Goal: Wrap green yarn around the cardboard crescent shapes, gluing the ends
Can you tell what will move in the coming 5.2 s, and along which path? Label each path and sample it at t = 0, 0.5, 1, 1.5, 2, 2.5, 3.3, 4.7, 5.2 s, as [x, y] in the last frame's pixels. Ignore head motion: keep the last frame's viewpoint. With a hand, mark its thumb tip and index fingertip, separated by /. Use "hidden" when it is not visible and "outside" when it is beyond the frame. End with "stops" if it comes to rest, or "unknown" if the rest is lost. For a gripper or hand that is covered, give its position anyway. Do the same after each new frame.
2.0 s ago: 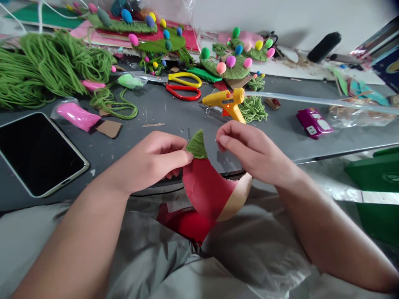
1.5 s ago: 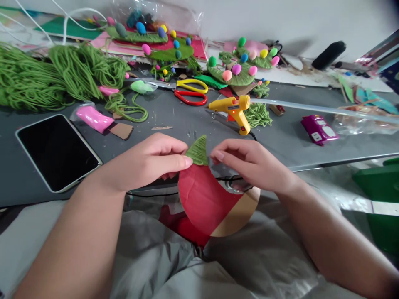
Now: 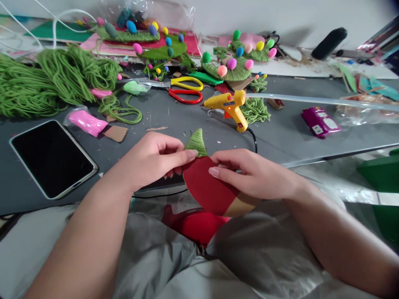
red and brown cardboard crescent with green yarn tip: [212, 187] [212, 186] [213, 185] [218, 189] [218, 190] [218, 192] [219, 194] [217, 194] [207, 195]
left hand: [198, 153]/[179, 170] [193, 157]/[185, 170] [198, 155]/[185, 169] [205, 159]/[191, 174] [205, 160]/[192, 174] [205, 161]/[192, 174] [207, 160]/[193, 175] [204, 160]/[193, 174] [194, 157]/[177, 173]
right hand: [211, 171]/[217, 179] [212, 169]/[220, 179] [213, 170]/[223, 179] [209, 162]/[228, 178] [212, 162]/[229, 178] [211, 161]/[232, 176] [215, 161]/[234, 177] [219, 164]/[232, 181] [222, 159]/[217, 164]

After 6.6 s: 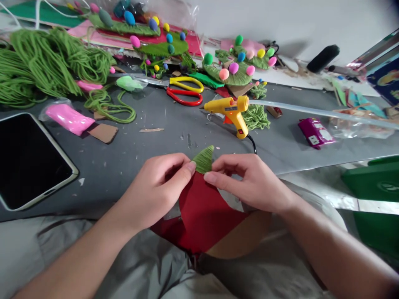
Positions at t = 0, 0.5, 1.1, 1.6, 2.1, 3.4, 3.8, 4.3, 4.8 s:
red and brown cardboard crescent with green yarn tip: [208, 218] [206, 221] [205, 221] [203, 221] [203, 220] [208, 217] [207, 217] [204, 228] [204, 226]
left hand: [199, 165]/[190, 184] [198, 167]/[189, 188] [198, 168]/[187, 190] [198, 169]/[186, 191] [197, 169]/[184, 191] [200, 168]/[187, 190] [198, 169]/[183, 192] [197, 167]/[175, 189] [191, 161]/[176, 184]
right hand: [204, 180]/[213, 182] [201, 179]/[213, 186] [200, 180]/[213, 188] [200, 181]/[213, 189] [200, 181]/[213, 188] [202, 181]/[219, 189] [201, 183]/[220, 188] [202, 182]/[217, 185] [218, 155]/[224, 174]

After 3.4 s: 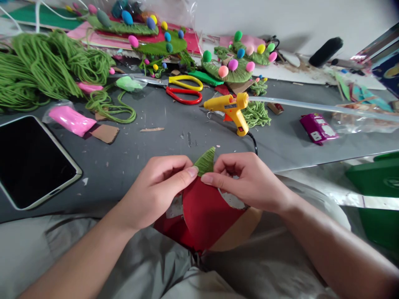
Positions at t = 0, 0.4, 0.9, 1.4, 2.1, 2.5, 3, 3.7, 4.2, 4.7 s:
red and brown cardboard crescent with green yarn tip: [209, 214] [208, 214] [205, 225] [205, 222] [206, 214] [203, 213] [186, 219] [195, 203] [197, 195] [192, 193]
left hand: [201, 166]/[188, 188] [198, 167]/[184, 189] [197, 165]/[176, 187] [191, 160]/[177, 182] [195, 152]/[184, 173] [191, 149]/[179, 173] [162, 131]/[162, 151] [177, 139]/[171, 161] [190, 150]/[186, 156] [196, 160]/[188, 164]
right hand: [203, 179]/[220, 186] [202, 181]/[221, 185] [203, 180]/[218, 183] [218, 153]/[225, 171] [211, 169]/[215, 179] [219, 156]/[235, 173] [224, 149]/[219, 147] [194, 192]/[210, 191] [199, 177]/[210, 187] [202, 188]/[216, 197]

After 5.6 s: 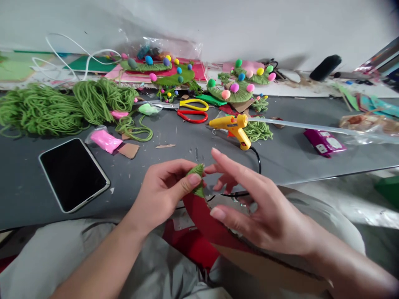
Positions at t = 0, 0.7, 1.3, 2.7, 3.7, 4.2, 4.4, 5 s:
red and brown cardboard crescent with green yarn tip: [212, 226] [208, 231] [211, 233] [205, 214] [180, 180] [183, 177] [187, 169] [183, 151]
small tangle of green yarn: [258, 131] [258, 131] [258, 131] [258, 131] [258, 131] [263, 130] [271, 119] [276, 141]
left hand: [205, 178]/[205, 174] [203, 178]/[204, 175] [207, 179]/[206, 177] [217, 205]/[214, 194] [184, 144]/[176, 135] [186, 144]/[179, 138] [179, 141]/[173, 133] [177, 147]/[167, 125]
right hand: [217, 216]/[215, 152] [208, 223]/[202, 161] [215, 205]/[207, 159] [220, 166]/[221, 171] [252, 132]/[252, 130] [285, 103]/[283, 110] [328, 88]/[325, 96] [284, 142]/[287, 141]

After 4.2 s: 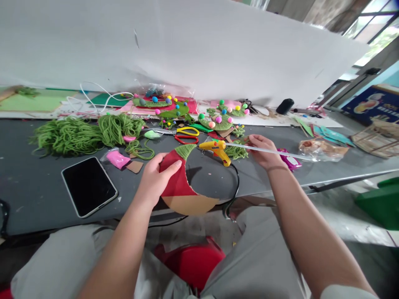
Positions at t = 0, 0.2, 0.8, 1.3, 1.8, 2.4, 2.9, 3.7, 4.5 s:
red and brown cardboard crescent with green yarn tip: [178, 186] [181, 180] [179, 167] [185, 169] [180, 169] stops
small tangle of green yarn: [237, 151] [243, 144] [248, 160] [248, 158] [245, 166] [237, 175] [226, 174] [202, 173] [184, 164]
left hand: [182, 161]/[177, 157] [177, 159]/[172, 154] [175, 164]/[169, 148] [180, 165]/[180, 156] [176, 168]/[164, 156] [236, 173]/[240, 172] [223, 170]/[226, 165] [174, 162]/[179, 156] [148, 147]/[154, 143]
right hand: [248, 134]/[250, 138] [272, 126]/[273, 130] [254, 160]/[257, 159] [253, 172]/[253, 171] [252, 167]/[250, 167] [234, 161]/[236, 157] [288, 143]/[293, 136] [250, 148]/[244, 158] [231, 162]/[235, 171]

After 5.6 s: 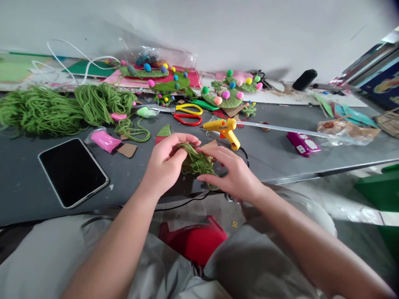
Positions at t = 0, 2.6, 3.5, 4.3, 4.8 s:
red and brown cardboard crescent with green yarn tip: [163, 137] [163, 137] [163, 137] [176, 145] [167, 143]
small tangle of green yarn: [198, 162] [256, 141] [256, 155] [259, 155] [258, 165]
left hand: [189, 150]/[197, 141] [142, 135]/[143, 116] [216, 178]/[223, 171] [201, 158]/[208, 156] [198, 158]/[203, 155]
right hand: [202, 175]/[199, 155] [261, 151]/[263, 153] [287, 129]/[284, 128] [268, 143]/[265, 139] [268, 161]/[267, 162]

